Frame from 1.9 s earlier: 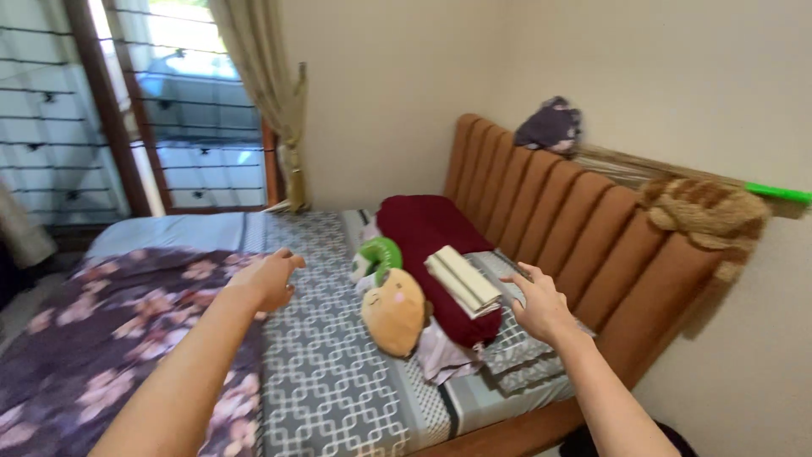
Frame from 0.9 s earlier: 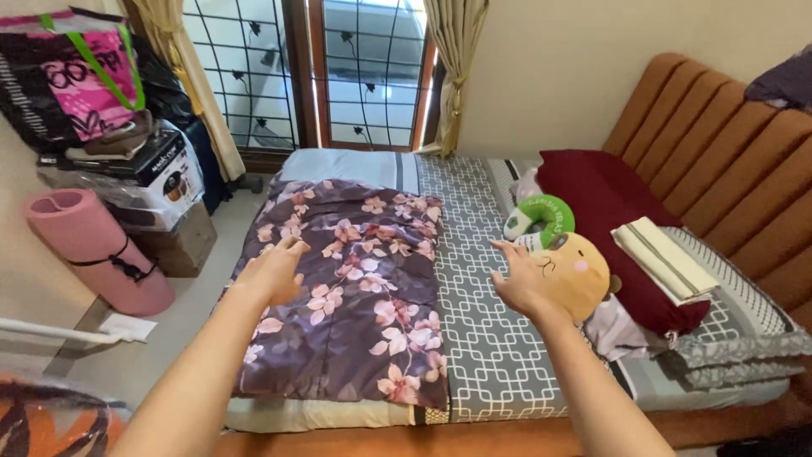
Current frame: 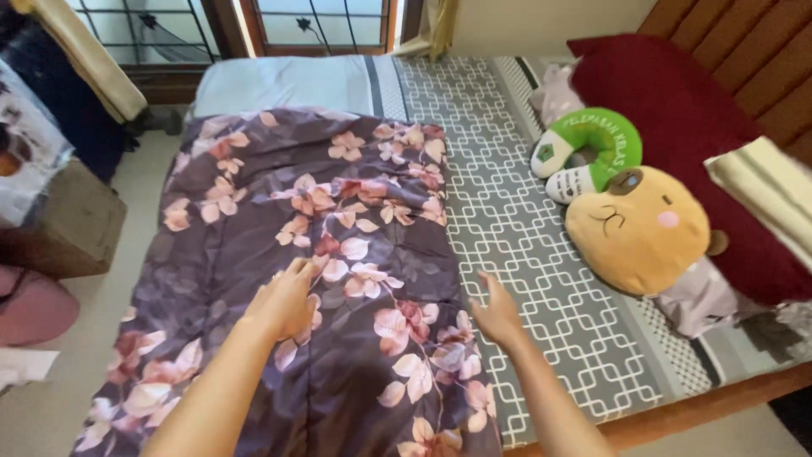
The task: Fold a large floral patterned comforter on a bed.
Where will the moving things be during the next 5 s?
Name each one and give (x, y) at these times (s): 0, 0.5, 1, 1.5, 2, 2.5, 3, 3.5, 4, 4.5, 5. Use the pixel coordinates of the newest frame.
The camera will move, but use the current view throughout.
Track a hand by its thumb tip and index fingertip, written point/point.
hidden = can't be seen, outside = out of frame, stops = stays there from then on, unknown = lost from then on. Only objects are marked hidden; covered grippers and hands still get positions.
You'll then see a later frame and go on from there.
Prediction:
purple floral comforter: (311, 273) (302, 282) (303, 286) (294, 271) (297, 278) (302, 279) (302, 275) (301, 258) stops
left hand: (313, 302)/(317, 269) (333, 340)/(338, 312) (317, 330)/(319, 308) (178, 326)/(188, 338) (185, 377)/(178, 349) (167, 393)/(138, 374) (99, 411)/(97, 391) (105, 396)/(102, 367) (160, 230)/(156, 200) (225, 201)/(226, 175) (253, 186)/(258, 166)
right hand: (470, 299)/(480, 269) (471, 357)/(502, 336) (432, 332)/(434, 331) (183, 387)/(206, 337) (270, 360)/(272, 328) outside/(303, 387) (338, 398)/(342, 383) (321, 367)/(316, 352) (323, 203)/(335, 186) (372, 215)/(382, 212) (386, 216)/(399, 226)

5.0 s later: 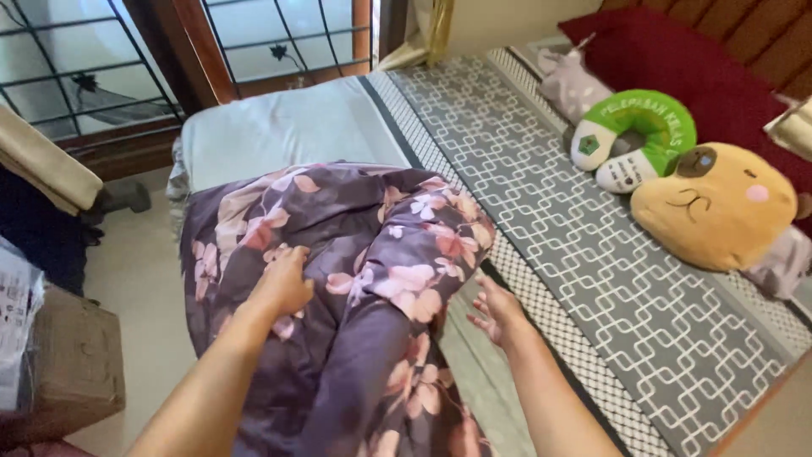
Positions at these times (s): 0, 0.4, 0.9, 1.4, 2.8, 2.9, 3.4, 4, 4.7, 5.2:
purple floral comforter: (343, 330) (353, 318) (335, 295) (334, 320) (323, 320) (325, 321) (330, 315) (309, 269) (356, 308) (351, 321)
left hand: (308, 284)/(304, 254) (312, 257)/(298, 222) (248, 209)/(281, 233) (226, 232)/(236, 233) (248, 239)/(236, 206) (284, 222)/(285, 196) (337, 209)/(345, 205) (269, 143)/(282, 138) (331, 220)/(316, 185) (339, 278)/(295, 255)
right hand: (479, 280)/(482, 283) (478, 263)/(477, 272) (262, 245)/(274, 194) (354, 230)/(369, 214) (373, 281)/(410, 284) (372, 284)/(406, 295) (341, 290)/(344, 269) (374, 300)/(372, 305) (488, 292)/(502, 282) (514, 392)/(528, 404)

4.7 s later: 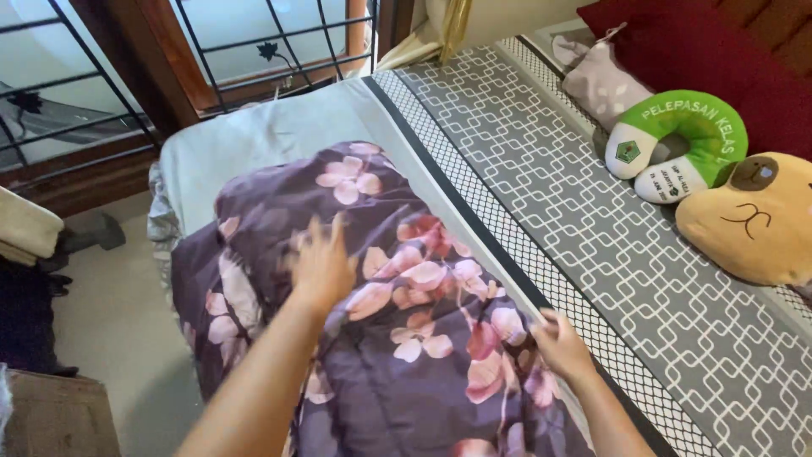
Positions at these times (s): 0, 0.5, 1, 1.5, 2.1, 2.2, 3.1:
purple floral comforter: (374, 343) (380, 367) (447, 454) (414, 411) (388, 368) (383, 360) (368, 359)
left hand: (355, 261)/(335, 219) (370, 330)/(314, 305) (415, 439)/(349, 415) (387, 386)/(323, 380) (283, 289)/(254, 294) (278, 279)/(251, 287) (215, 295)/(155, 313)
right hand: (534, 329)/(545, 313) (563, 436)/(572, 441) (631, 434)/(614, 447) (577, 418)/(579, 383) (338, 376)/(355, 322) (335, 381)/(356, 318) outside/(279, 418)

